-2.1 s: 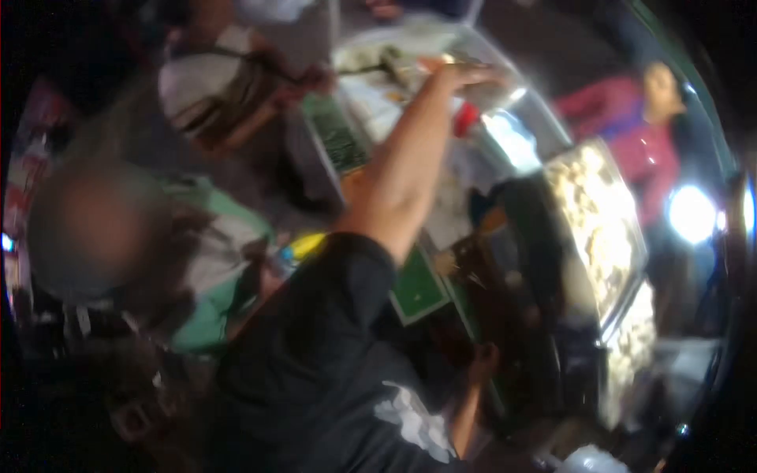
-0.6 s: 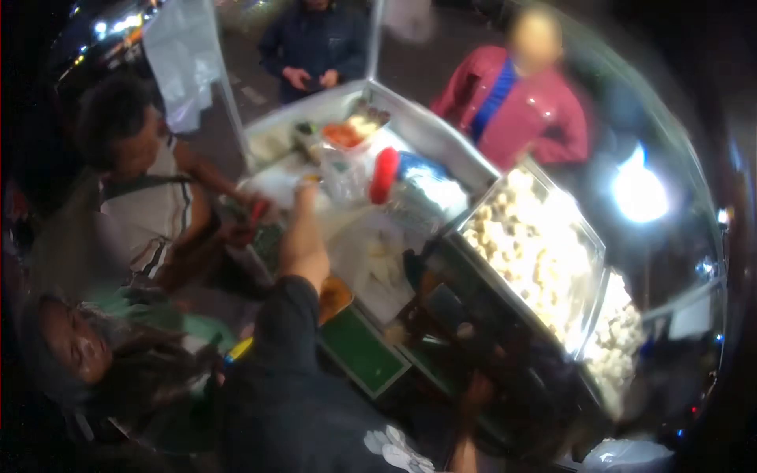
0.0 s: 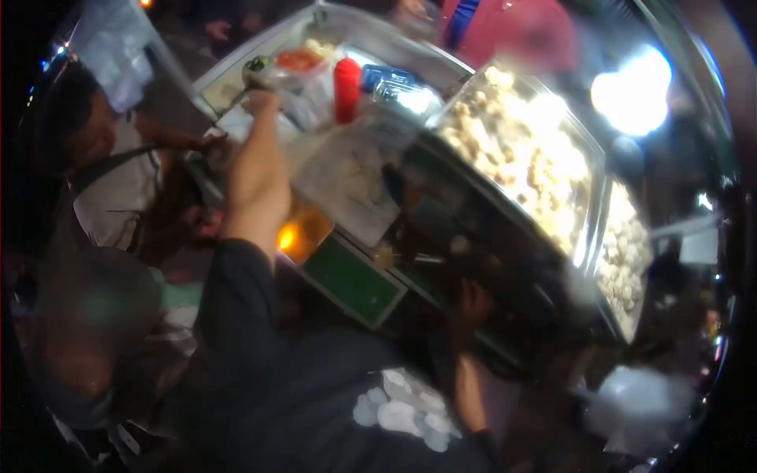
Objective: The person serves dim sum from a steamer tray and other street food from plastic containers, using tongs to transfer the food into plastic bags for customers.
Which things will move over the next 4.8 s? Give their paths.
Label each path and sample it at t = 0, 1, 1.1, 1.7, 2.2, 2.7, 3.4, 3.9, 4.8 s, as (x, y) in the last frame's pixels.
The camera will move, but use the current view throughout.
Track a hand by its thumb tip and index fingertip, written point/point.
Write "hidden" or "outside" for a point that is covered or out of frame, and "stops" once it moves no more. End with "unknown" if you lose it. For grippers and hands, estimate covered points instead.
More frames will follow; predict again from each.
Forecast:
small metal serving tongs: hidden hidden (393, 232) (462, 351) (466, 337) (484, 331) (475, 319) (473, 314) (464, 327)
left hand: (274, 95)/(258, 98) (142, 245)/(118, 248) (274, 300)/(261, 310) (399, 253)/(403, 255) (390, 244)/(391, 242) unknown
right hand: (466, 298)/(471, 280) (392, 242)/(397, 235) (413, 258)/(416, 253) (448, 374)/(446, 368) (449, 364)/(447, 357) (461, 358)/(459, 349) (455, 339)/(455, 336) (453, 341)/(452, 338) (446, 351)/(443, 342)

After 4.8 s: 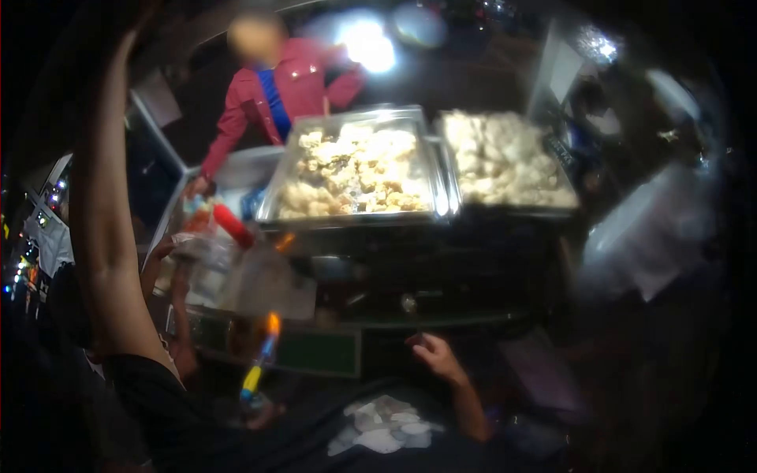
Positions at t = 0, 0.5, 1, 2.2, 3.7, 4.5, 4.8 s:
small metal serving tongs: (413, 319) (406, 320) (359, 330) (493, 288) (473, 250) hidden hidden
clear rectangular plastic food container: hidden hidden (188, 278) (291, 360) (296, 344) (343, 279) (390, 238)
right hand: (414, 347)/(409, 342) (404, 348)/(398, 343) (387, 359)/(378, 334) (456, 319)/(450, 305) (508, 289)/(480, 266) (570, 147)/(576, 148) (561, 145)/(561, 148)

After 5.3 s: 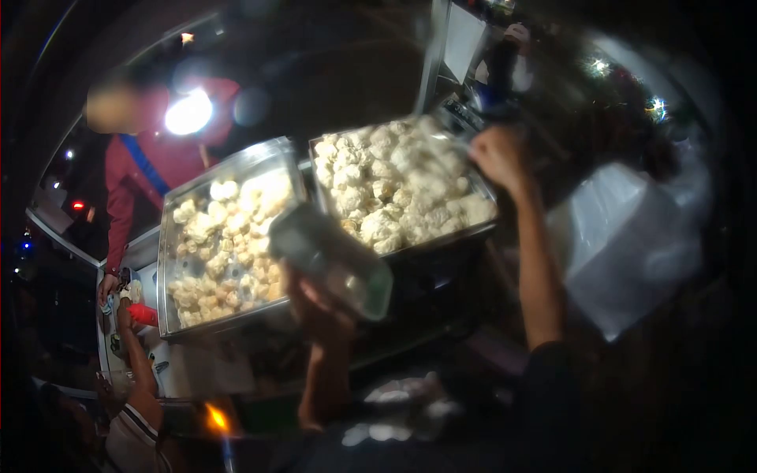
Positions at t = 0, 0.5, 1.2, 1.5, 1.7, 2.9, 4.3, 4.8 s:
small metal serving tongs: (459, 144) (374, 223) (438, 140) (450, 124) (446, 124) (374, 116) hidden (323, 116)
clear rectangular plastic food container: (331, 260) (354, 229) (315, 238) (316, 237) (336, 240) (275, 289) (305, 278) (265, 283)
left hand: (281, 270)/(287, 243) (302, 227)/(334, 198) (303, 224)/(312, 203) (276, 236)/(300, 208) (282, 239)/(317, 213) (237, 294)/(254, 264) (262, 267)/(290, 236) (230, 288)/(246, 252)
right hand: (474, 153)/(479, 151) (409, 227)/(420, 201) (457, 131)/(461, 128) (465, 130)/(466, 126) (471, 133)/(465, 128) (381, 128)/(388, 119) (355, 217)/(362, 212) (357, 143)/(356, 114)

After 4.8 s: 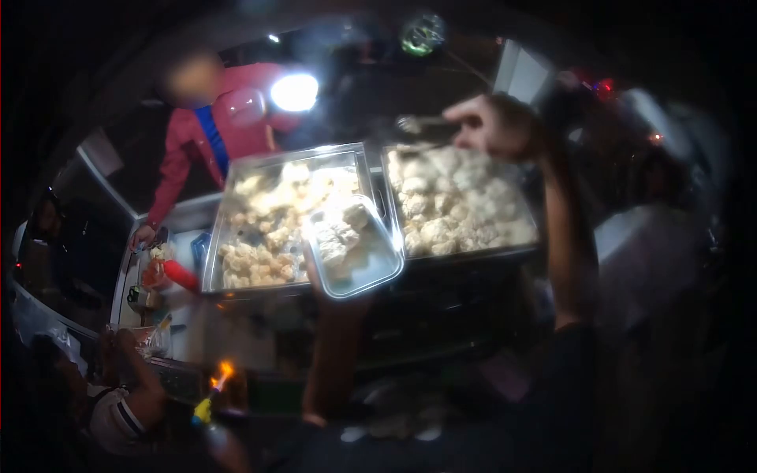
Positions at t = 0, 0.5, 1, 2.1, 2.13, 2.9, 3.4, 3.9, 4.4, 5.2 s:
small metal serving tongs: (428, 123) hidden hidden (410, 245) (408, 246) (413, 255) (392, 224) (396, 231) (435, 134) (435, 138)
clear rectangular plastic food container: (352, 247) (345, 252) (363, 246) (380, 250) (379, 249) (368, 251) (366, 258) (371, 255) (353, 249) (338, 244)
left hand: (318, 245)/(342, 217) (297, 256)/(332, 222) (322, 241)/(352, 213) (367, 250)/(362, 224) (366, 251)/(360, 224) (362, 257)/(346, 227) (332, 258)/(354, 227) (324, 256)/(367, 223) (317, 253)/(351, 228) (338, 249)/(327, 216)
right hand: (453, 149)/(452, 128) (473, 156)/(470, 153) (489, 185)/(482, 167) (442, 255)/(443, 219) (443, 255)/(444, 218) (436, 252)/(422, 219) (426, 252)/(411, 214) (422, 250)/(412, 216) (438, 140)/(443, 128) (451, 142)/(449, 139)

